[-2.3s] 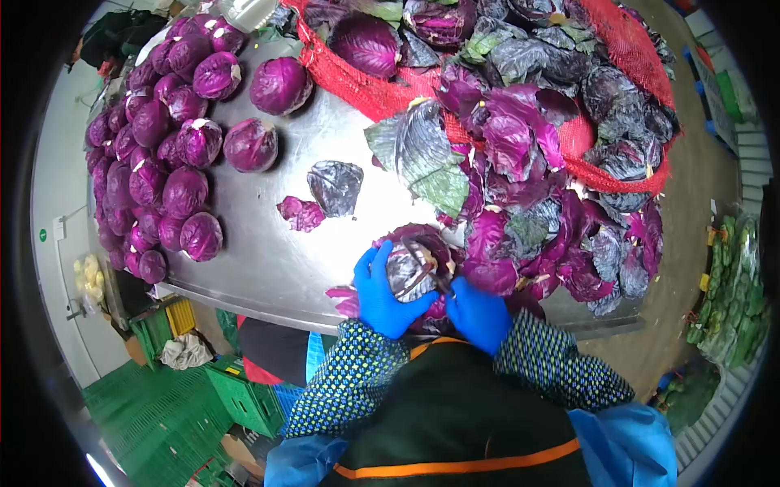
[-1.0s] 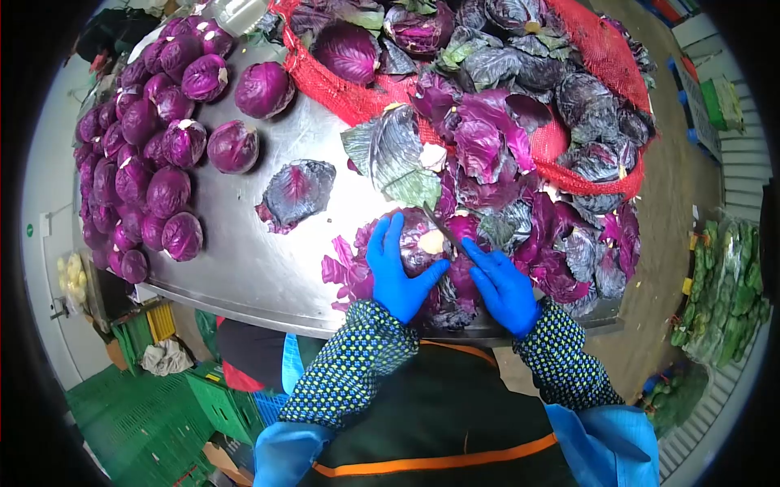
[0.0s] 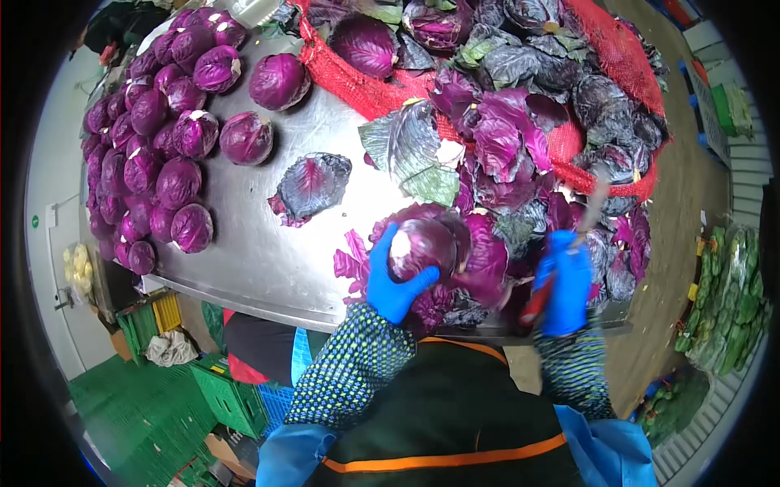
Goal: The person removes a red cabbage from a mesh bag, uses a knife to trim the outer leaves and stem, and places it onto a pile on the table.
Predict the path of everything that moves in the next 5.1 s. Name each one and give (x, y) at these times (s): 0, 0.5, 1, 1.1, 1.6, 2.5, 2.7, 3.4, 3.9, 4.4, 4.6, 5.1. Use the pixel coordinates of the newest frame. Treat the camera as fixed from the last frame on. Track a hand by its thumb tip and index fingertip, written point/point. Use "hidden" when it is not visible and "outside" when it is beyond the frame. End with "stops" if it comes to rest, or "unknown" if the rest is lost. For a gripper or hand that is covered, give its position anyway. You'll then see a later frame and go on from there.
curved knife with red handle: (575, 237) (445, 236) (460, 206) (492, 184) (529, 214) (552, 204) (570, 179) (449, 245) (490, 281) (497, 199) (515, 207) (509, 223)
red cabbage: (422, 250) (430, 248) (424, 252) (425, 273) (392, 245) (417, 268) (423, 282) (431, 263) (428, 294) (432, 312) (416, 289) (424, 292)
left hand: (429, 271)/(395, 228) (448, 271)/(418, 216) (438, 289)/(408, 234) (439, 314)/(398, 245) (396, 285)/(355, 227) (386, 275)/(396, 225) (427, 315)/(410, 244) (442, 284)/(412, 237) (429, 329)/(404, 268) (433, 358)/(396, 287) (430, 342)/(379, 288) (400, 341)/(376, 258)
right hand: (554, 243)/(551, 238) (478, 269)/(466, 241) (458, 230)/(466, 207) (476, 218)/(480, 212) (503, 239)/(501, 240) (506, 233)/(508, 206) (552, 199)/(583, 161) (470, 280)/(468, 248) (470, 243)/(470, 234) (463, 238)/(466, 217) (480, 245)/(488, 219) (490, 260)/(487, 253)

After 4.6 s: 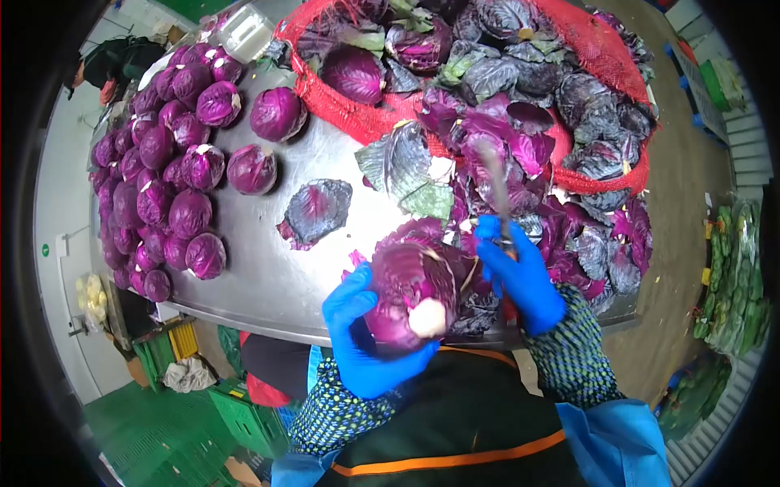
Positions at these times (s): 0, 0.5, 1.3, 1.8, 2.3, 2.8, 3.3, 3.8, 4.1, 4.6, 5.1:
curved knife with red handle: (502, 213) (498, 229) (476, 240) (477, 246) (495, 251) (510, 276) (449, 226) (533, 245) (560, 233) (578, 164) (531, 8)
red cabbage: (411, 296) (421, 299) (408, 308) (408, 309) (410, 304) (372, 272) (404, 306) (316, 276) (187, 218) hidden hidden
left hand: (429, 345)/(374, 295) (399, 344)/(376, 272) (433, 353)/(369, 288) (443, 357)/(376, 289) (410, 349)/(369, 271) (320, 282)/(374, 250) (389, 296)/(414, 259) (307, 287)/(345, 236) (166, 230)/(185, 210) (181, 81)/(196, 67) (495, 15)/(475, 11)
right hand: (472, 252)/(479, 227) (482, 265)/(480, 259) (454, 288)/(445, 245) (461, 283)/(453, 262) (480, 278)/(473, 279) (457, 308)/(469, 296) (445, 317)/(423, 240) (507, 292)/(507, 276) (552, 221)/(550, 215) (549, 170)/(546, 167) (520, 5)/(521, 18)

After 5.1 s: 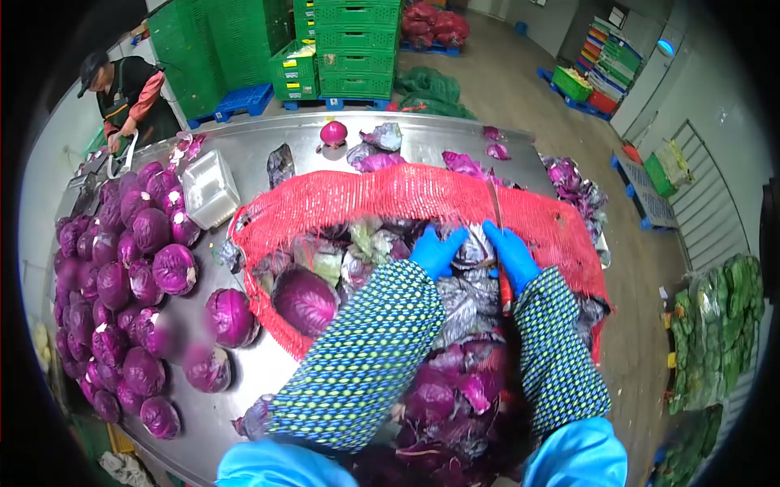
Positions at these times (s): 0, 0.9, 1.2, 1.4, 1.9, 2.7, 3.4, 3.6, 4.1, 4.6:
curved knife with red handle: (498, 225) (399, 484) (373, 461) (400, 438) outside (449, 474) outside outside outside outside
red cabbage: (472, 247) (358, 462) (354, 460) (350, 458) outside outside outside outside outside outside
left hand: (460, 238)/(439, 224) (367, 482)/(334, 445) (365, 475)/(328, 441) (356, 473)/(314, 442) outside outside outside outside outside outside
right hand: (488, 227)/(486, 234) outside/(408, 475) (387, 479)/(395, 470) (404, 452)/(407, 447) outside/(412, 473) (432, 483)/(431, 461) outside outside outside outside

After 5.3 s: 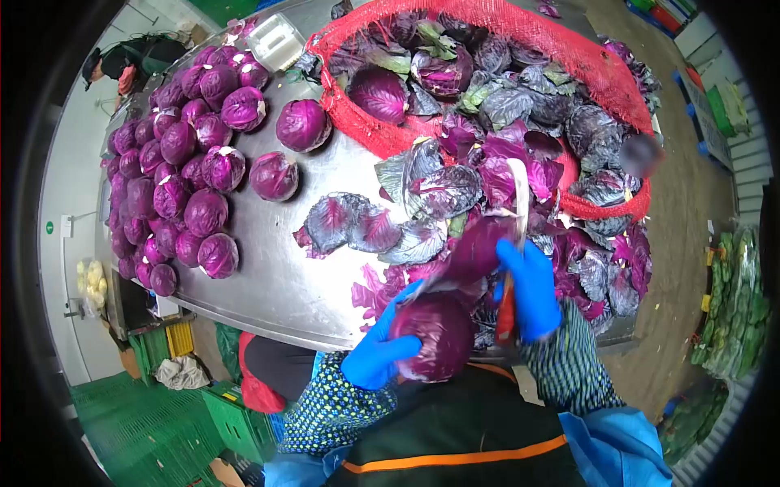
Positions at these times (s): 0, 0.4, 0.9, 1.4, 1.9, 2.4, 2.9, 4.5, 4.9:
curved knife with red handle: (517, 243) (488, 281) (476, 299) (488, 292) (484, 300) (481, 299) (484, 302) (516, 298) (558, 238)
red cabbage: (431, 335) (421, 311) (402, 302) (426, 317) (436, 319) (440, 328) (443, 339) (363, 283) (215, 205)
left hand: (418, 344)/(424, 287) (394, 331)/(405, 284) (438, 330)/(371, 268) (450, 347)/(388, 284) (458, 348)/(408, 281) (439, 343)/(431, 309) (400, 313)/(404, 299) (320, 288)/(366, 255) (185, 214)/(212, 198)
right hand: (498, 250)/(494, 243) (469, 310)/(455, 275) (483, 317)/(472, 278) (468, 288)/(471, 245) (469, 314)/(454, 280) (452, 354)/(451, 294) (462, 349)/(454, 298) (489, 366)/(472, 356) (537, 246)/(532, 240)

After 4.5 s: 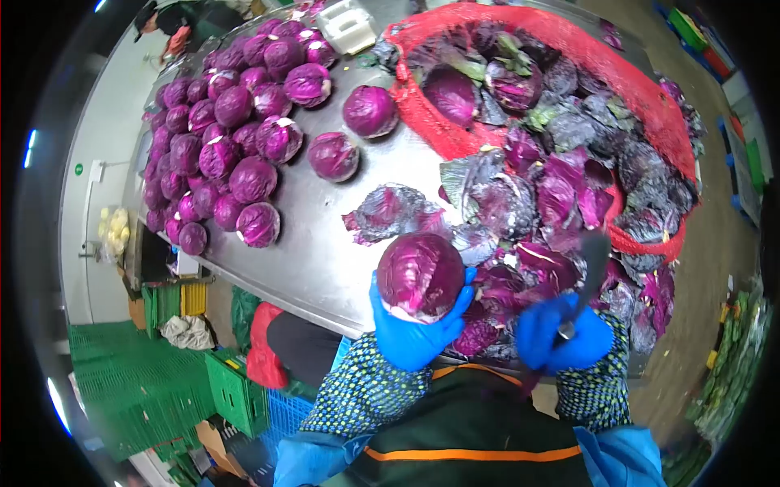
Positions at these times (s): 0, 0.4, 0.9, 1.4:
curved knife with red handle: (575, 310) (602, 265) (611, 245) (635, 195)
red cabbage: (420, 276) (269, 173) hidden hidden
left hand: (375, 274)/(429, 249) (237, 176)/(266, 166) (305, 82)/(315, 81) (586, 146)/(569, 105)
right hand: (540, 371)/(529, 359) (583, 269)/(578, 263) (591, 248)/(583, 241) (618, 189)/(610, 186)

